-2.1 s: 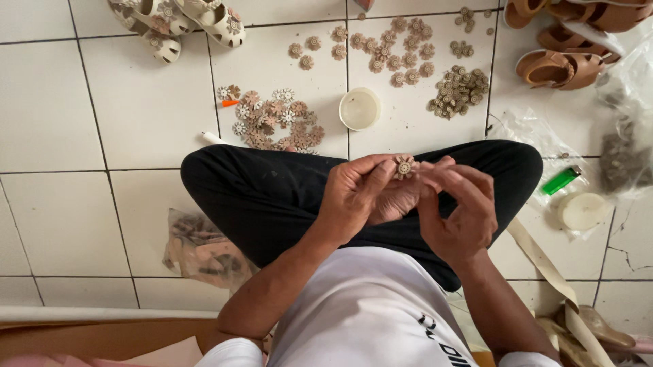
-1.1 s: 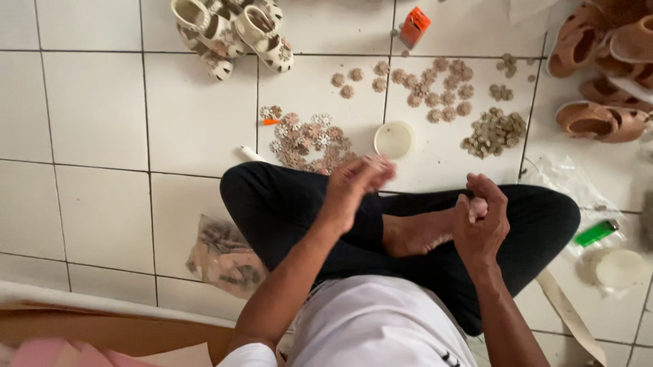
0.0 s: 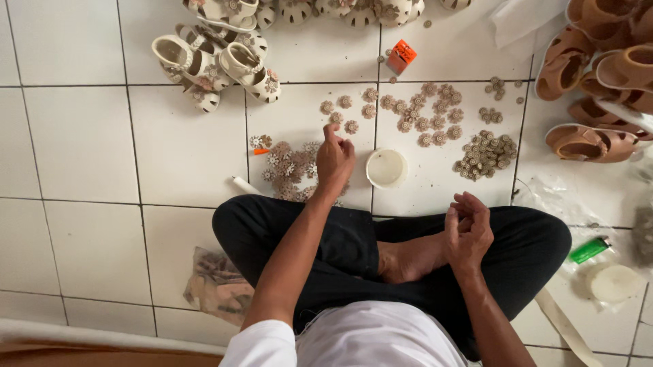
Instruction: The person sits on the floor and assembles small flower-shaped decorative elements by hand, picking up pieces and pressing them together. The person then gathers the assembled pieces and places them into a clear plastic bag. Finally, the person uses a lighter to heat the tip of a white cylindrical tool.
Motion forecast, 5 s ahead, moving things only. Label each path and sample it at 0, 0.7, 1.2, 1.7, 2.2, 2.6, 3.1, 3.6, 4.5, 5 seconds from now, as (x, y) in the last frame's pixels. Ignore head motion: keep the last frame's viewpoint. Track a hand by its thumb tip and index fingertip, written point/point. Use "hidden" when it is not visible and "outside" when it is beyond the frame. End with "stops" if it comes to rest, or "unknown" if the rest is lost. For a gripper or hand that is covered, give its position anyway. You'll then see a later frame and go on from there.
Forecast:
pink flower cutout: hidden hidden hidden hidden hidden hidden hidden (299, 173) (338, 231) (340, 237)
left hand: (348, 140)/(336, 124) (305, 162)/(308, 180) (137, 255)/(160, 271) outside (234, 218)/(241, 223) (263, 144)/(263, 145) (280, 145)/(276, 145) (296, 182)/(300, 176) (332, 236)/(341, 223) (335, 246)/(344, 231)
right hand: (453, 210)/(466, 195) (458, 202)/(469, 192) (636, 258)/outside outside (413, 170)/(417, 148) (430, 165)/(435, 148) (378, 184)/(387, 149) (368, 190)/(380, 164) (356, 246)/(342, 244) (355, 249)/(341, 246)

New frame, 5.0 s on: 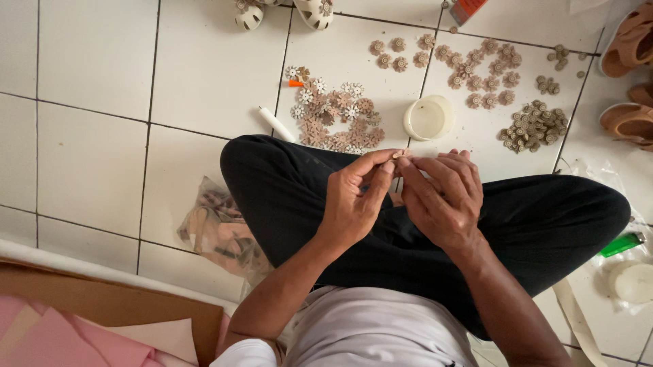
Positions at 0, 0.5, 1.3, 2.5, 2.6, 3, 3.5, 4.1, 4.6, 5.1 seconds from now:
pink flower cutout: (398, 156) (401, 168) (393, 171) (401, 176) (411, 176) (453, 174) (453, 184) (455, 187) (447, 191) (442, 189)
small round metal stud: hidden hidden hidden (584, 147) (601, 148) (485, 193) (457, 187) (455, 192) (447, 192) (442, 190)
left hand: (391, 165)/(402, 151) (392, 169)/(404, 160) (386, 171)/(394, 169) (394, 175)/(403, 173) (405, 174)/(414, 172) (444, 179)/(451, 172) (439, 189)/(452, 178) (440, 195)/(453, 187) (431, 192)/(450, 185) (438, 194)/(444, 184)
right hand: (410, 175)/(402, 161) (468, 191)/(467, 199) (543, 147)/(570, 127) (592, 152)/(625, 144) (612, 152)/(652, 143) (497, 200)/(543, 184) (463, 187)/(492, 176) (454, 198)/(503, 187) (484, 201)/(533, 194) (485, 195)/(524, 175)

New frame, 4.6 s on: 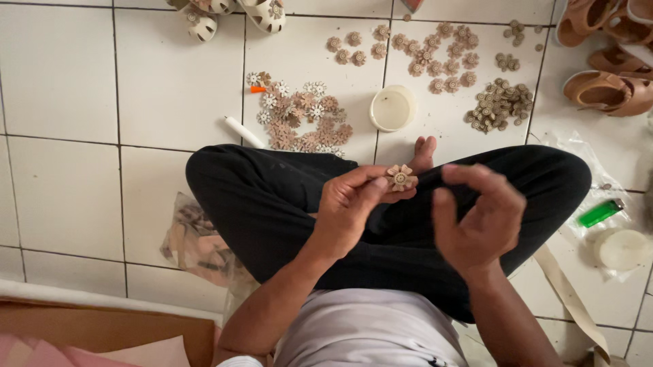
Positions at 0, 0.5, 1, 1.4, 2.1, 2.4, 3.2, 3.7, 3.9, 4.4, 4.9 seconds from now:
pink flower cutout: (399, 177) (396, 175) (396, 177) (392, 178) (393, 181) (393, 180) (387, 173) (376, 165) (364, 161) (343, 158) (355, 158)
left hand: (383, 180)/(402, 171) (391, 181)/(398, 170) (387, 180)/(397, 174) (383, 181)/(392, 175) (387, 188)/(393, 180) (384, 187)/(394, 178) (374, 173)/(388, 171) (363, 165)/(376, 166) (350, 161)/(363, 162) (332, 156)/(346, 157) (345, 158)/(357, 156)
right hand: (437, 183)/(477, 170) (442, 177)/(473, 152) (420, 190)/(453, 161) (400, 197)/(437, 170) (403, 188)/(439, 165) (399, 189)/(413, 179) (525, 194)/(533, 194) unknown

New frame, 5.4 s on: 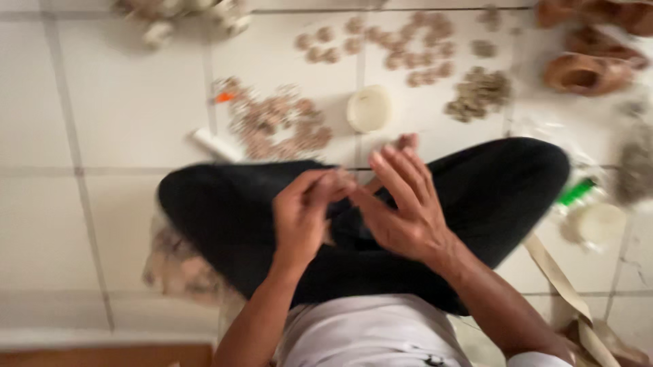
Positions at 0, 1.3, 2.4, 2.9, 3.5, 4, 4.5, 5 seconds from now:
pink flower cutout: (345, 183) (345, 177) (380, 196) (382, 201) (382, 202) (380, 207) (381, 215) (379, 209)
small round metal stud: hidden (577, 109) (398, 203) (385, 200) (384, 201) (381, 204) stops
left hand: (329, 178)/(341, 176) (328, 178)/(341, 179) (365, 193)/(380, 188) (369, 200)/(385, 194) (368, 201)/(385, 194) (366, 204)/(381, 201) (377, 216)/(376, 207) (372, 212)/(374, 205)
right hand: (370, 196)/(363, 186) (580, 115)/(609, 100) (406, 205)/(432, 183) (391, 204)/(418, 188) (397, 210)/(415, 198) (411, 211)/(437, 183) (391, 213)/(409, 167) (393, 203)/(407, 170)

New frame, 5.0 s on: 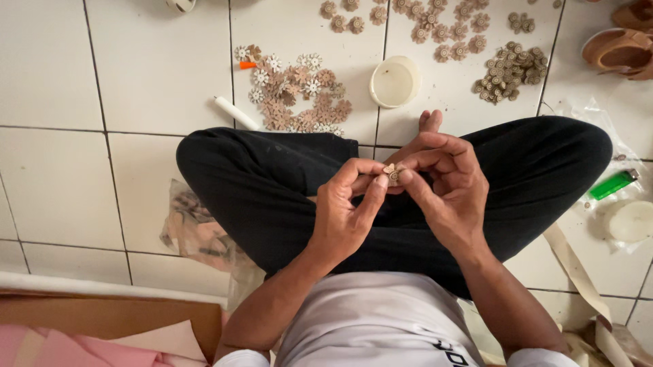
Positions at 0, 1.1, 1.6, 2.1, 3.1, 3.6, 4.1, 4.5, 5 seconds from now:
pink flower cutout: (394, 174) (356, 107) (352, 48) (344, 48) stops
left hand: (387, 178)/(388, 173) (352, 111)/(351, 111) (348, 44)/(348, 46) (335, 50)/(330, 53) (403, 111)/(386, 53) (396, 99)/(397, 85) (348, 122)/(382, 143) (322, 127)/(351, 167) (426, 125)/(415, 55)
right hand: (408, 172)/(426, 138) (489, 97)/(522, 72) (474, 88)/(499, 67) (468, 89)/(489, 64) (459, 55)/(423, 82) (432, 129)/(401, 107) (442, 184)/(352, 156) (378, 208)/(330, 174) (437, 153)/(427, 97)

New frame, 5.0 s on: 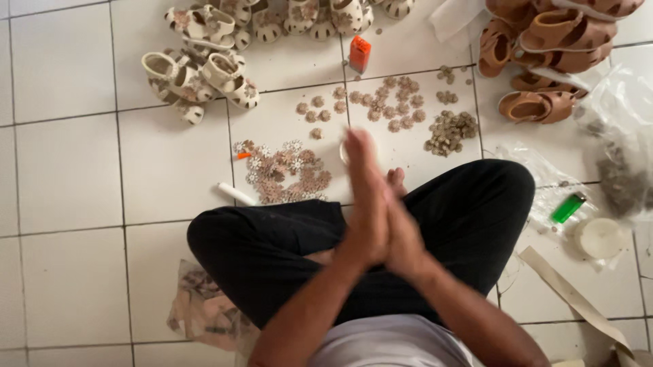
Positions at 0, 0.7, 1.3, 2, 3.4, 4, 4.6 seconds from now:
round translucent plastic container: (347, 151) (347, 151) (347, 151) (347, 151) (356, 158) (358, 155) (166, 184)
round whitish plastic lid: (602, 239) (602, 239) (591, 242) (597, 243) (358, 152) (360, 154) (164, 181)
left hand: (368, 179)/(356, 135) (357, 133)/(345, 100) (329, 175)/(330, 182) (365, 169)/(366, 158) (358, 152)/(328, 133) (354, 149)/(334, 131) (152, 184)/(161, 184)
right hand: (387, 199)/(376, 161) (387, 229)/(367, 187) (565, 237)/(624, 217) (605, 261)/(638, 210) (358, 170)/(361, 135) (349, 174)/(367, 124) (362, 155)/(363, 158)

